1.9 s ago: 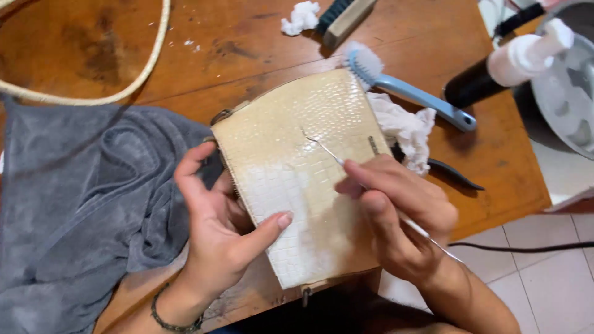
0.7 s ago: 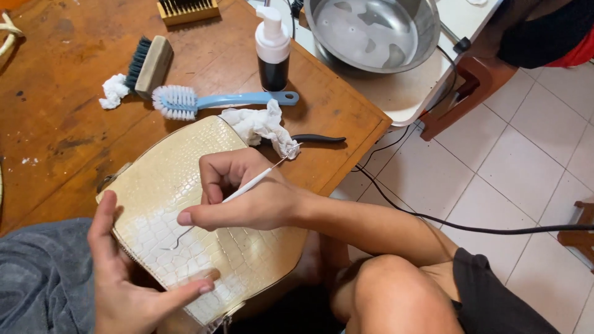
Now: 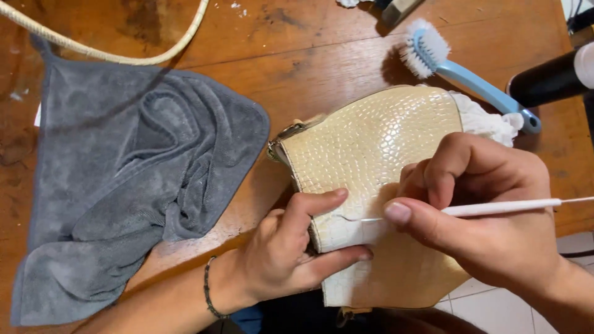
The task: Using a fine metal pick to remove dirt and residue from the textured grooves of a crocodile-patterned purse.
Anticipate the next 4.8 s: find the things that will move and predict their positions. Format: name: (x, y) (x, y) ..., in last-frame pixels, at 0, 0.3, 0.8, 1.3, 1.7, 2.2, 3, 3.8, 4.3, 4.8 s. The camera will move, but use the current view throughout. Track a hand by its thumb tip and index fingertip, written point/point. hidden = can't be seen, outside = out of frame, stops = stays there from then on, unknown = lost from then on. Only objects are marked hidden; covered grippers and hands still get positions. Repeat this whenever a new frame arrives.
cream crocodile-patterned purse: (385, 195) (371, 193) (383, 191) (371, 193) (377, 196) (380, 211) (373, 210) (370, 216) stops
white-handled metal pick: (478, 210) (483, 229) (495, 230) (484, 217) (499, 230) (483, 235) (491, 269) (487, 255) (483, 252) (485, 251)
left hand: (360, 259)/(334, 192) (356, 242)/(323, 159) (353, 236)/(325, 141) (363, 258)/(344, 178) (356, 291)/(303, 246) (379, 296)/(296, 258) (374, 261)/(315, 262) (372, 258)/(312, 269) stops
right hand: (389, 206)/(451, 211) (427, 218)/(466, 216) (425, 219)/(469, 228) (429, 218)/(462, 218) (461, 219)/(488, 217) (438, 213)/(473, 218) (442, 254)/(472, 253) (438, 266)/(437, 266) (436, 261)/(430, 255) (435, 257)/(431, 253)

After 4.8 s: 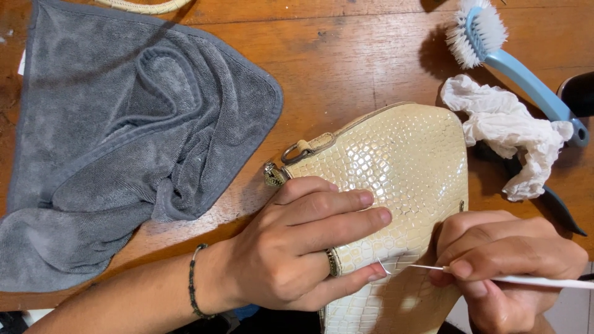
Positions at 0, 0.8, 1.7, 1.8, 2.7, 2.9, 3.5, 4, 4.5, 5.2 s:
white-handled metal pick: (524, 280) (522, 278) (518, 276) (517, 276) (516, 272) (517, 273) (516, 272) (515, 270) (522, 273) (473, 281)
left hand: (388, 268)/(316, 271) (390, 266)/(316, 271) (386, 264)/(317, 270) (387, 264)/(316, 270) (386, 264)/(317, 268) (386, 264)/(317, 268) (385, 265)/(316, 270) (386, 264)/(314, 270) (387, 265)/(312, 271) (381, 266)/(339, 249)
right hand: (463, 279)/(455, 271) (463, 277)/(457, 274) (461, 277)/(454, 272) (462, 278)/(454, 271) (461, 274)/(451, 266) (463, 273)/(451, 268) (463, 273)/(452, 268) (463, 270)/(451, 263) (473, 274)/(461, 268) (370, 264)/(398, 270)

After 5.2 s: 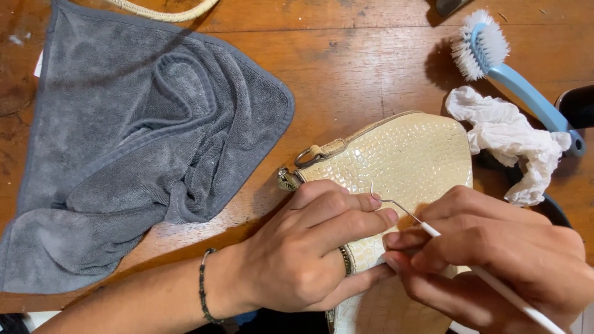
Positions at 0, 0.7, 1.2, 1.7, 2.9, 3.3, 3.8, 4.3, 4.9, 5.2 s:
white-handled metal pick: (490, 280) (496, 273) (494, 267) (493, 268) (484, 260) (475, 253) (481, 242) (515, 291) (525, 265) (516, 254)
left hand: (397, 267)/(355, 251) (396, 268)/(351, 255) (395, 268)/(357, 249) (391, 268)/(352, 251) (394, 268)/(336, 262) (392, 265)/(333, 265) (391, 268)/(337, 261) (393, 267)/(328, 266) stops
right hand: (388, 265)/(416, 270) (390, 265)/(418, 267) (384, 256)/(417, 257) (385, 257)/(418, 258) (389, 260)/(428, 249) (387, 243)/(426, 246) (417, 238)/(444, 241) (468, 274)/(524, 268) (466, 248)/(508, 268) (457, 237)/(500, 261)

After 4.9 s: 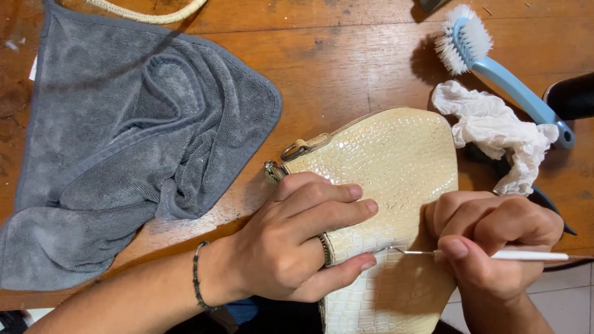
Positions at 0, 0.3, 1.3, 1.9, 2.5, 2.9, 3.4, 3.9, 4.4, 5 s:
white-handled metal pick: (501, 254) (493, 244) (492, 245) (492, 248) (494, 181) (467, 208) (471, 214) (479, 221) (476, 216) (472, 223)
right hand: (444, 238)/(487, 258) (437, 228)/(479, 251) (435, 229)/(477, 254) (433, 233)/(482, 257) (468, 214)/(557, 142) (406, 224)/(429, 207) (400, 229)/(417, 212) (424, 250)/(428, 245) (424, 244)/(422, 232) (415, 248)/(420, 233)

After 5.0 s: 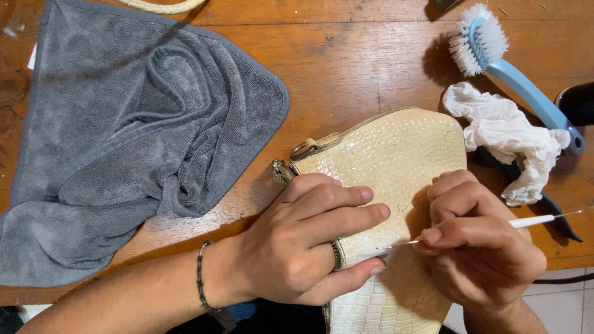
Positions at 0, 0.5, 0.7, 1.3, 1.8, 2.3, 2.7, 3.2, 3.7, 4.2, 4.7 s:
white-handled metal pick: (488, 228) (494, 219) (506, 221) (492, 225) (492, 218) stops
right hand: (428, 252)/(432, 237) (470, 251)/(448, 232) (475, 234)/(476, 217) (451, 238)/(452, 230) (443, 240)/(449, 222) (445, 250)/(447, 234) (444, 248)/(448, 233) (446, 253)/(447, 236) (446, 251)/(447, 233) stops

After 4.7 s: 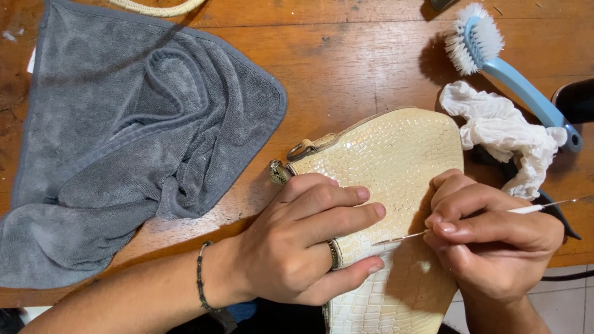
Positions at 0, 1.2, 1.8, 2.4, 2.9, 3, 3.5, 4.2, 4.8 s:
white-handled metal pick: (484, 219) (486, 220) (486, 220) (485, 223) (474, 249) (470, 251) (462, 256) (457, 253) (453, 253)
left hand: (385, 260)/(313, 262) (386, 260)/(314, 262) (386, 261)/(315, 262) (385, 259)/(317, 260) (386, 261)/(321, 262) (385, 263)/(325, 262) (387, 265)/(323, 265) (385, 268)/(326, 264) (382, 267)/(320, 266)
right hand: (441, 245)/(444, 231) (437, 248)/(445, 237) (438, 248)/(445, 237) (434, 252)/(445, 243) (398, 233)/(469, 245) (390, 242)/(466, 249) (381, 255)/(457, 249) (378, 254)/(452, 249) (378, 253)/(448, 248)

